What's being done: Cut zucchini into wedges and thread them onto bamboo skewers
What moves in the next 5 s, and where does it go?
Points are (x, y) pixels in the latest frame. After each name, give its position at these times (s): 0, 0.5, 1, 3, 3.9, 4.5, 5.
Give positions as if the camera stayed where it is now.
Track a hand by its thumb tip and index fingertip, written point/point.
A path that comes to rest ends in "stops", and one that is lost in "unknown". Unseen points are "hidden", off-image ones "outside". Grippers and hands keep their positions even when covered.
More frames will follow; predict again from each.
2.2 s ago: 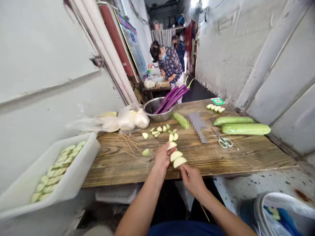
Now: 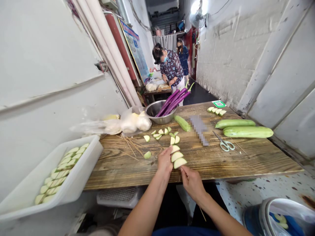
bamboo skewer with zucchini wedges: (177, 157) (177, 158) (177, 158) (183, 152) (172, 150) stops
right hand: (182, 170)/(180, 176) (182, 171)/(180, 177) (183, 170)/(180, 176) (187, 163)/(184, 165) (178, 162)/(175, 166) (179, 160)/(176, 165) (177, 159)/(176, 166)

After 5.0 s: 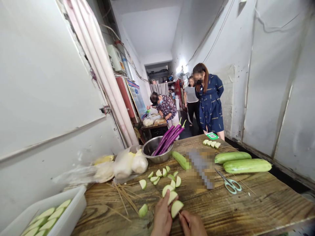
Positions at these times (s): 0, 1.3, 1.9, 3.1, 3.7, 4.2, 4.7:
bamboo skewer with zucchini wedges: (173, 198) (173, 203) (174, 204) (180, 195) (187, 194) (182, 199) (179, 200)
half-moon zucchini wedge: (173, 184) (173, 184) (173, 184) (173, 184) (169, 185) (164, 194) (163, 196)
left hand: (171, 191)/(172, 193) (171, 192)/(172, 192) (173, 192)/(173, 194) (162, 184)/(162, 181) (172, 189)/(170, 182) (167, 195)/(167, 193) (165, 190)/(169, 192)
right hand: (179, 214)/(179, 224) (181, 218)/(182, 231) (182, 217)/(182, 230) (188, 212)/(186, 220) (194, 211)/(191, 216) (192, 222)/(187, 218) (189, 219)/(186, 224)

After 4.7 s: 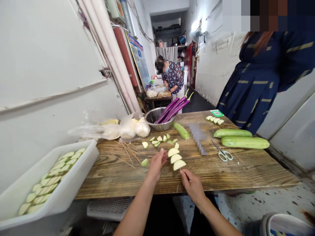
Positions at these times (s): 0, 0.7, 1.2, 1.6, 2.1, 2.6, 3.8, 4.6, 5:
bamboo skewer with zucchini wedges: (176, 159) (172, 159) (173, 159) (172, 161) (171, 164) (173, 163) (175, 166) stops
left hand: (164, 151)/(168, 152) (174, 160)/(174, 161) (175, 160)/(178, 162) (170, 154)/(172, 155) (166, 152)/(170, 154) (164, 151)/(168, 152) unknown
right hand: (183, 172)/(179, 175) (179, 175)/(176, 179) (180, 172)/(176, 177) (178, 176)/(176, 182) (179, 176)/(177, 184) (181, 175)/(177, 181) (182, 181)/(178, 185) (181, 183)/(179, 190) (181, 183)/(179, 190)

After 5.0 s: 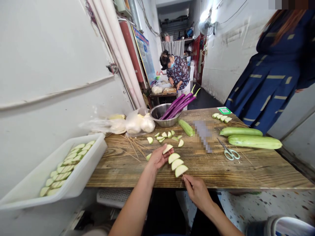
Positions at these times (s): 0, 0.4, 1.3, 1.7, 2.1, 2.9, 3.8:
bamboo skewer with zucchini wedges: (177, 164) (177, 164) (178, 164) (179, 164) (179, 164) (180, 163) (180, 155)
half-moon zucchini wedge: (168, 149) (169, 148) (170, 148) (171, 149) (171, 150) (174, 151) (175, 142)
left hand: (167, 145)/(170, 147) (168, 145)/(170, 146) (169, 144)/(171, 146) (171, 145)/(173, 147) (172, 146)/(174, 147) (174, 147)/(178, 148) (169, 141)/(179, 141)
right hand: (185, 179)/(183, 185) (185, 179)/(183, 186) (186, 179)/(184, 186) (186, 179)/(184, 186) (186, 178)/(184, 185) (187, 178)/(184, 185) (186, 171)/(181, 168)

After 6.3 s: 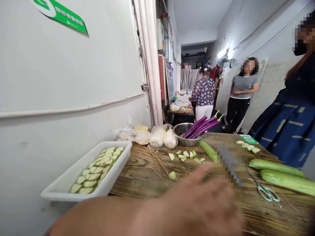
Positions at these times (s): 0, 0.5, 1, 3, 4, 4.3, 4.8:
small zucchini wedge: (204, 167) (204, 167) (204, 167) (202, 170) (200, 173) (198, 173) (200, 176)
bare bamboo skewer: hidden hidden hidden hidden (243, 202) (224, 201) (219, 215)

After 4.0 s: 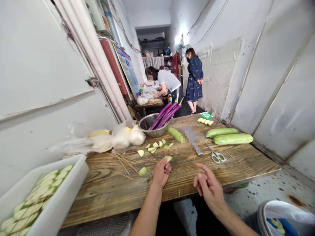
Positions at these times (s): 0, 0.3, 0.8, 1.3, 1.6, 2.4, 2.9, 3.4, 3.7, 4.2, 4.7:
bare bamboo skewer: (198, 170) (186, 175) (185, 188) (188, 178) (189, 184) (189, 186) stops
left hand: (167, 158)/(165, 164) (165, 156)/(169, 157) (167, 158)/(170, 159) (166, 157)/(169, 157) (166, 157)/(170, 157) (166, 157)/(170, 156) (167, 157)/(169, 157) (168, 157)/(170, 157) stops
right hand: (199, 176)/(197, 167) (189, 182)/(187, 177) (179, 182)/(178, 180) (183, 173)/(178, 169) (182, 175)/(178, 171) (182, 178)/(177, 175) stops

